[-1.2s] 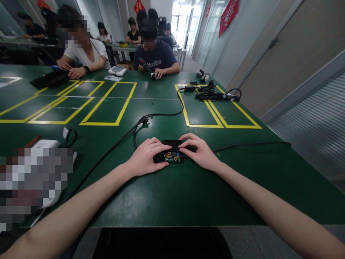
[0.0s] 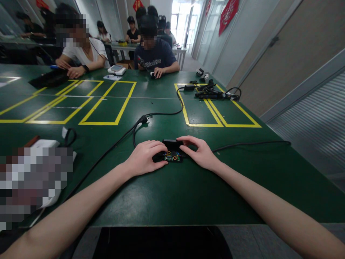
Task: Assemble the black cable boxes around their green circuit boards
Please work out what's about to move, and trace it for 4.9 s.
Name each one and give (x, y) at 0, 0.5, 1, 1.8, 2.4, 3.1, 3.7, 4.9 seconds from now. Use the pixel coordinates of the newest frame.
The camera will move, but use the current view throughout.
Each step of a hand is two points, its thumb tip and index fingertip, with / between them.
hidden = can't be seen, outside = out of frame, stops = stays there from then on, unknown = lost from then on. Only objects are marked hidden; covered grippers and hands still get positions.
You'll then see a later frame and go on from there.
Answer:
green circuit board with black power cord: (172, 156) (172, 157) (172, 158) (174, 161) (174, 164) (175, 164) (175, 163) (207, 126)
black box top cover: (173, 145) (173, 153) (172, 155) (174, 159) (174, 162) (175, 162) (175, 161) (207, 124)
black box bottom shell: (173, 160) (173, 160) (172, 160) (174, 165) (174, 167) (175, 167) (175, 166) (206, 130)
left hand: (166, 161)/(167, 153) (165, 161)/(167, 147) (166, 161)/(167, 153) (169, 164)/(169, 159) (170, 167)/(169, 161) (174, 170)/(169, 162) (174, 168)/(171, 159) (170, 161)/(179, 147)
right hand: (180, 147)/(175, 141) (181, 148)/(176, 150) (174, 163)/(169, 152) (172, 166)/(174, 159) (173, 168)/(179, 164) (173, 170)/(175, 162) (173, 168)/(173, 159) (204, 132)/(210, 129)

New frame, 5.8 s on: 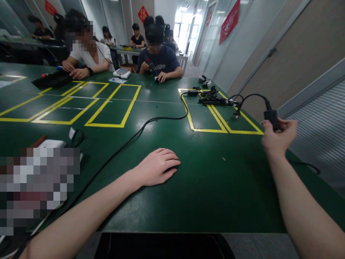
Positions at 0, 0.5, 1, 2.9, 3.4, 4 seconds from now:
green circuit board with black power cord: (272, 121) (249, 131) (247, 133) (234, 132) (184, 164) (178, 168)
black box top cover: (271, 119) (248, 129) (249, 127) (231, 130) (182, 156) (178, 156)
black box bottom shell: (273, 124) (248, 134) (242, 135) (229, 135) (186, 170) (175, 167)
left hand: (176, 169)/(181, 165) (176, 169)/(181, 166) (176, 169)/(180, 167) (176, 171)/(179, 168) (179, 170)/(175, 164) (178, 173)/(173, 166)
right hand: (261, 124)/(277, 122) (243, 132)/(252, 131) (250, 129)/(250, 128) (223, 135)/(230, 133) (182, 174)/(179, 161) (177, 174)/(175, 166)

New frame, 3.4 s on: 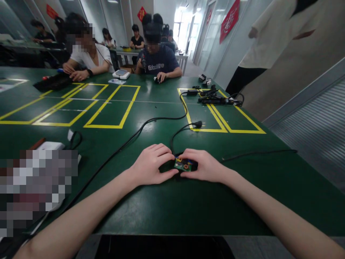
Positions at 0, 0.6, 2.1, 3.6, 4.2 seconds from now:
green circuit board with black power cord: (182, 165) (176, 168) (171, 156) (171, 150) (172, 164)
black box top cover: (180, 156) (176, 157) (169, 146) (170, 142) (170, 142)
black box bottom shell: (183, 171) (172, 168) stops
left hand: (177, 171)/(173, 164) (177, 173)/(171, 166) (163, 155)/(164, 151) (163, 151)/(162, 150) (160, 163)/(159, 165)
right hand: (181, 174)/(178, 162) (175, 175)/(173, 166) (173, 162)/(172, 150) (183, 150)/(179, 150) (184, 162)/(179, 162)

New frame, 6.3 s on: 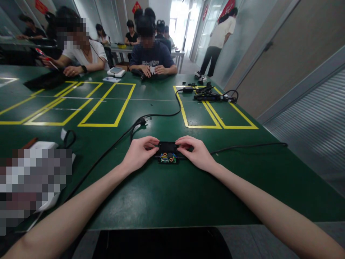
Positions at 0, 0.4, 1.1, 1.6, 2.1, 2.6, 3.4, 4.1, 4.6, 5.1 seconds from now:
black box top cover: (168, 147) (167, 147) (167, 147) (168, 148) (169, 156) (169, 156) (171, 159) (171, 161) (171, 160) (171, 157)
left hand: (159, 148)/(160, 144) (159, 149)/(158, 144) (158, 145)/(158, 144) (158, 145)/(158, 144) (160, 146)/(161, 146) (162, 164)/(171, 153) (166, 164)/(172, 156) (173, 169)/(170, 161) (172, 168)/(170, 158) (169, 163)/(169, 154)
right hand: (178, 149)/(174, 145) (177, 149)/(174, 144) (178, 147)/(176, 144) (178, 148)/(176, 145) (177, 152)/(173, 153) (175, 166)/(172, 157) (175, 165)/(175, 161) (173, 168)/(176, 165) (172, 167)/(174, 160) (173, 162)/(169, 154)

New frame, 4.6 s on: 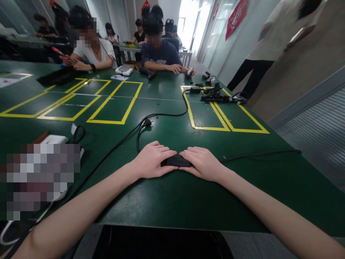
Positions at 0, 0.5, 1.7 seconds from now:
right hand: (178, 167)/(179, 161) (179, 163)/(175, 154) (181, 170)/(177, 159)

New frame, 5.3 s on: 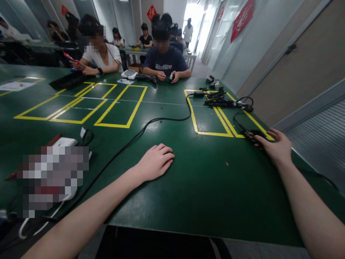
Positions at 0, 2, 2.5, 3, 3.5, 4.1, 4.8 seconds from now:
green circuit board with black power cord: (259, 137) hidden (178, 160) (176, 163) (174, 163) (173, 162) (173, 158)
black box top cover: (259, 135) hidden (178, 153) (175, 157) (174, 153) (173, 148) (173, 148)
black box bottom shell: (257, 140) hidden (178, 166) (175, 178) stops
left hand: (172, 160)/(173, 159) (172, 163)/(174, 158) (174, 168)/(177, 153) (169, 170)/(168, 161) (171, 174)/(173, 155) (167, 159)/(167, 157) (166, 156)/(168, 154)

